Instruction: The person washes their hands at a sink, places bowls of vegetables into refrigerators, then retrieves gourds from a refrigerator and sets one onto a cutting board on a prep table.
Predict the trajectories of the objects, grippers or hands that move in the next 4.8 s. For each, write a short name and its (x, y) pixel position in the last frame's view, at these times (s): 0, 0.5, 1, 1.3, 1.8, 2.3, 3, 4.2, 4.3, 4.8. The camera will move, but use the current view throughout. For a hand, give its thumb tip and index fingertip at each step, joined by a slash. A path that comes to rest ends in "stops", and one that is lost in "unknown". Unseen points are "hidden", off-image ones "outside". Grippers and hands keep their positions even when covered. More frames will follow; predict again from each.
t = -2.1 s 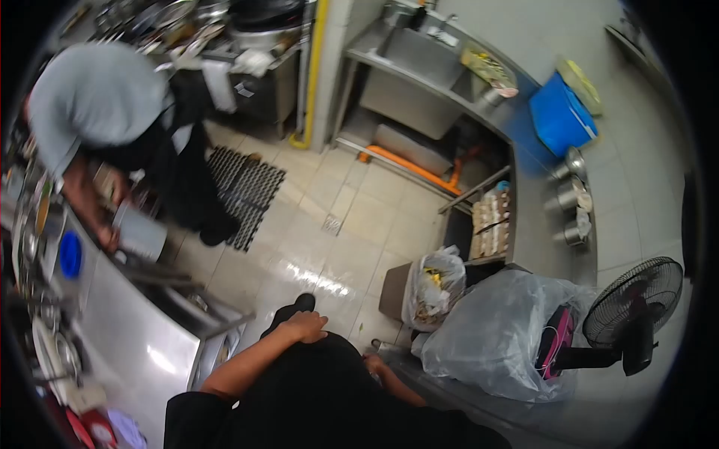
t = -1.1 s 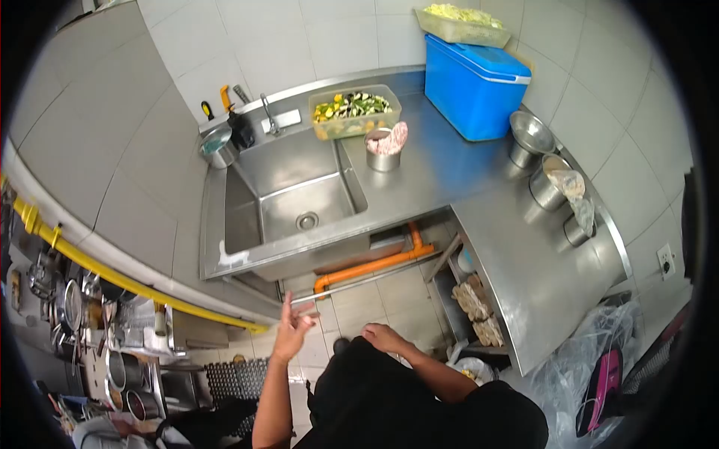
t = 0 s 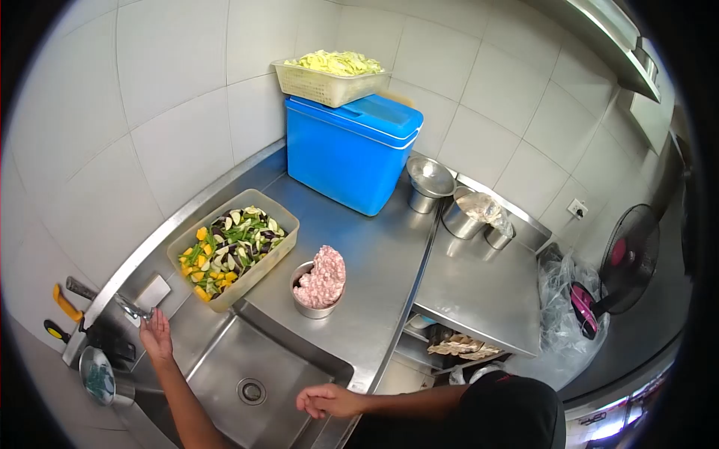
left hand: (140, 316)/(150, 313) (155, 348)/(170, 344) (142, 313)/(149, 304) (173, 342)/(176, 335) (180, 342)/(175, 336) (240, 402)/(240, 406) outside (481, 426)/(482, 421) (476, 434)/(478, 430) outside/(465, 447)
right hand: (305, 403)/(299, 410) (139, 318)/(140, 324) (171, 323)/(176, 329) (149, 344)/(154, 346) (165, 334)/(170, 333) (170, 319)/(161, 313) outside outside outside outside

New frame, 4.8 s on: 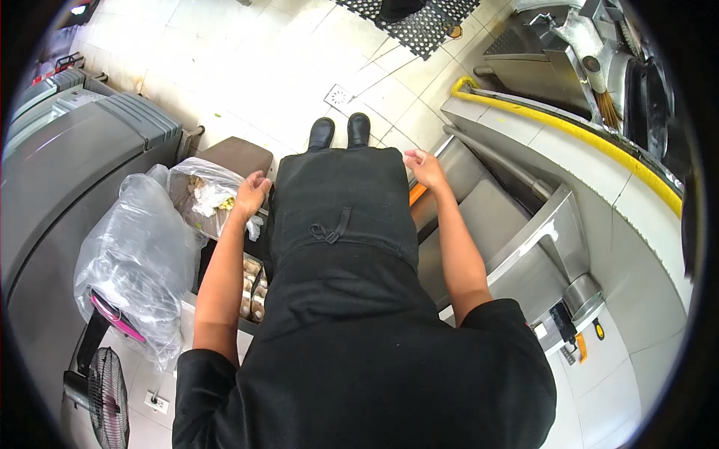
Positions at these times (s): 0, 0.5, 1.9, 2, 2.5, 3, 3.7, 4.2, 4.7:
left hand: (270, 181)/(262, 172) (300, 181)/(290, 166) (345, 169)/(348, 169) (344, 167)/(348, 167) (343, 167)/(347, 166) (339, 169)/(343, 166) (334, 166)/(338, 164) (333, 166)/(336, 162) (332, 164)/(334, 159)
right hand: (404, 160)/(404, 156) (413, 154)/(421, 142) (358, 184)/(353, 170) (357, 184)/(352, 171) (354, 181)/(347, 171) (350, 183)/(348, 175) (351, 167)/(353, 166) (356, 156)/(358, 153) (342, 162)/(343, 164)

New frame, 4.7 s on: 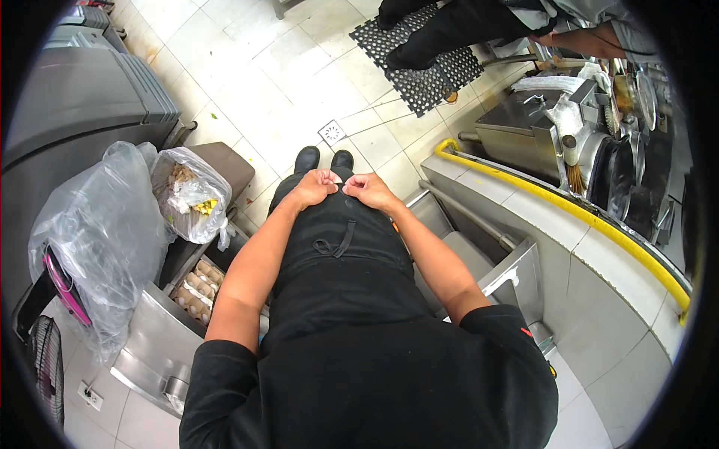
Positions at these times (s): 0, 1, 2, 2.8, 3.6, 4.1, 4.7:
left hand: (336, 188)/(339, 184) (339, 190)/(338, 181) (311, 197)/(317, 182) (312, 228)/(322, 222) (307, 244)/(322, 223) (306, 247)/(320, 221) (306, 251)/(320, 221)
right hand: (347, 188)/(346, 191) (349, 193)/(351, 191) (409, 242)/(388, 232) (420, 253)/(405, 260) (399, 242)/(394, 242) (395, 260)/(394, 245) (403, 254)/(400, 244)

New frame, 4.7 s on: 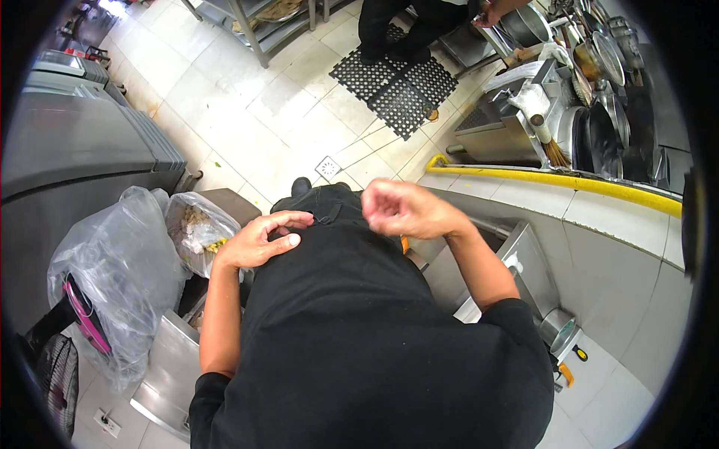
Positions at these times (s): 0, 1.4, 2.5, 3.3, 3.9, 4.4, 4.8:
left hand: (299, 240)/(310, 220) (304, 215)/(294, 220) (306, 212)/(300, 216) (301, 215)/(296, 219) (381, 255)/(384, 249) (417, 328)/(447, 298) outside
right hand: (377, 228)/(372, 220) (596, 322)/(538, 388) (487, 366)/(420, 314) (577, 406)/(476, 447) (553, 427)/(475, 440) (551, 377)/(497, 375) (478, 227)/(446, 235)

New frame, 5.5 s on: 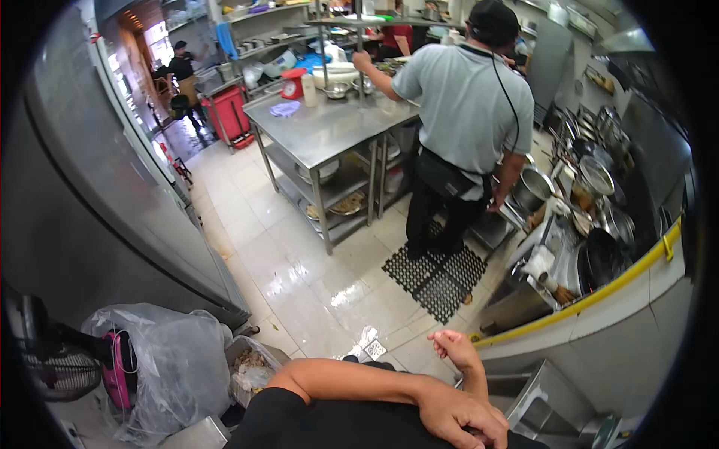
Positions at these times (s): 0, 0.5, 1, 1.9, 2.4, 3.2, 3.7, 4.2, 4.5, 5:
left hand: outside outside outside outside (314, 334)/(327, 356) (299, 107)/(316, 119) (250, 98)/(262, 100) (222, 89)/(224, 89) (211, 87)/(223, 83) (213, 125)/(214, 124)
right hand: (437, 333)/(429, 338) (424, 346)/(431, 350) (415, 355)/(418, 358) (404, 347)/(411, 353) (380, 313)/(386, 319) (317, 190)/(323, 193) (276, 161)/(283, 161) (237, 136)/(237, 135) (231, 121)/(229, 121) (229, 97)/(232, 97)

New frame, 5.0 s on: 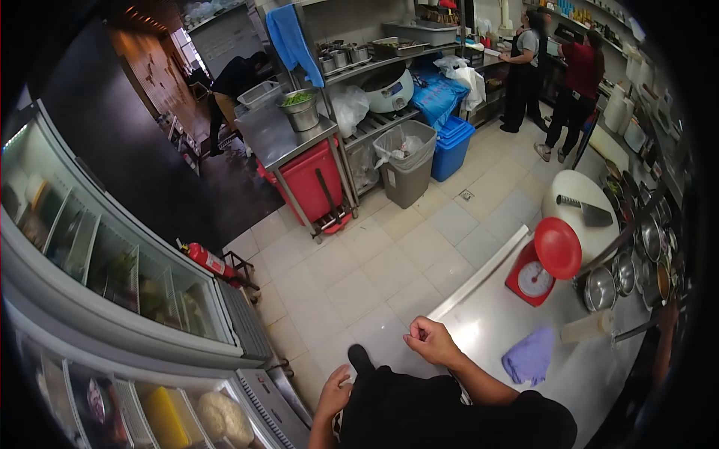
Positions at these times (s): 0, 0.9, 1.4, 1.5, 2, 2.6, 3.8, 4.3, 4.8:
steel colander of sliced green beans: (298, 101) (298, 101) (298, 101) (296, 100) (284, 99) (249, 160) (242, 183) (253, 157) (290, 113)
steel pot of chopped greens: (303, 119) (303, 119) (303, 119) (303, 119) (303, 119) (299, 109) (278, 115) (290, 112) (288, 121)
left hand: (350, 383)/(347, 365) (292, 258)/(290, 250) (269, 200)/(267, 201) (267, 181)/(266, 179) (262, 107)/(270, 113) (238, 164)/(239, 164) (228, 190)/(230, 189) (240, 160)/(242, 160) (273, 116)/(275, 119)
right hand: (406, 338)/(415, 339) (301, 198)/(301, 196) (309, 87)/(311, 102) (308, 91)/(311, 102) (299, 91)/(300, 95) (311, 100)/(315, 105) (295, 112)/(297, 111) (305, 109)/(309, 107) (313, 117)/(316, 121)

